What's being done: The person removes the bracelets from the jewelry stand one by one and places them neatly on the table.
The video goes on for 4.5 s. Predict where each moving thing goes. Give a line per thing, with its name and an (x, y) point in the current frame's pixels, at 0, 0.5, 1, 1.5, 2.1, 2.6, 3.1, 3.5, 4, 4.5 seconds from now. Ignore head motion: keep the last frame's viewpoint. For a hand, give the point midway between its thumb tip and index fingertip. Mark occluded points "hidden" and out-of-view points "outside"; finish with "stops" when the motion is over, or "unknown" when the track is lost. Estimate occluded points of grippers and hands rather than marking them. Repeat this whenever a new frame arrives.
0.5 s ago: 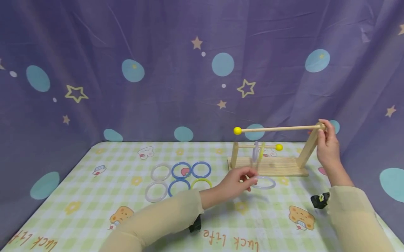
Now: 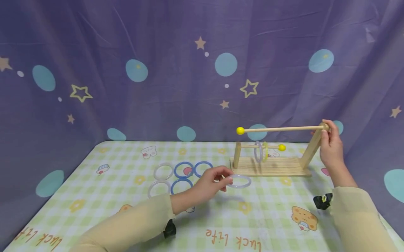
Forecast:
translucent lavender bracelet: (238, 181) (205, 186) (175, 188) (156, 206) (149, 218) (149, 223) (152, 216) stops
left hand: (229, 179) (198, 182) (167, 182) (152, 195) (150, 205) (149, 210) (147, 205) (148, 204) (167, 189) (206, 174)

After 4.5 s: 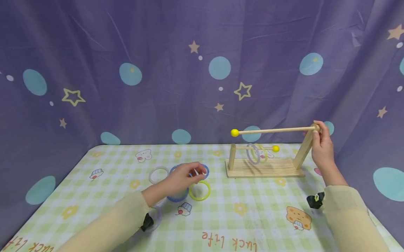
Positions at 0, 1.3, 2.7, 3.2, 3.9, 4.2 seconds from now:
yellow bracelet: (260, 153) (260, 153) (266, 152) (279, 153) (286, 165) (274, 177)
left hand: (202, 176) (261, 165) (267, 158) (275, 158) (274, 167) (265, 174)

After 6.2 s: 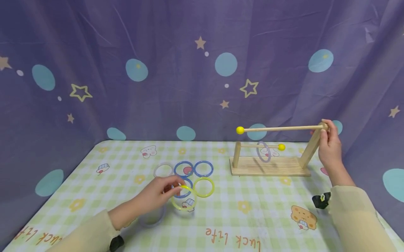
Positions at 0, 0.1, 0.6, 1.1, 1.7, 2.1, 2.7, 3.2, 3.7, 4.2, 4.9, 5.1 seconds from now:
yellow bracelet: (182, 198) (180, 200) (181, 210) (184, 220) (183, 219) (179, 213) stops
left hand: (180, 188) (178, 190) (180, 199) (185, 208) (183, 207) (180, 202) (178, 200) (191, 193) (226, 171) (249, 162) (260, 159) (264, 160)

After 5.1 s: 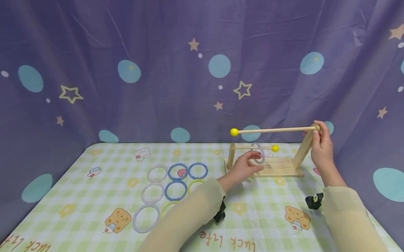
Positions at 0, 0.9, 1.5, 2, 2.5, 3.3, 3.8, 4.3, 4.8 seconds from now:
translucent lavender bracelet: (258, 153) (266, 153) (279, 155) (277, 164) (263, 176) (223, 183) (212, 200) (208, 216) (204, 222)
left hand: (258, 161) (262, 157) (273, 158) (270, 165) (253, 174) (216, 174) (208, 190) (205, 204) (203, 209)

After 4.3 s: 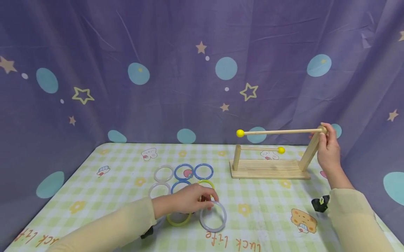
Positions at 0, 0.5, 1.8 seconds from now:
translucent lavender bracelet: (213, 216) (209, 222) (204, 214)

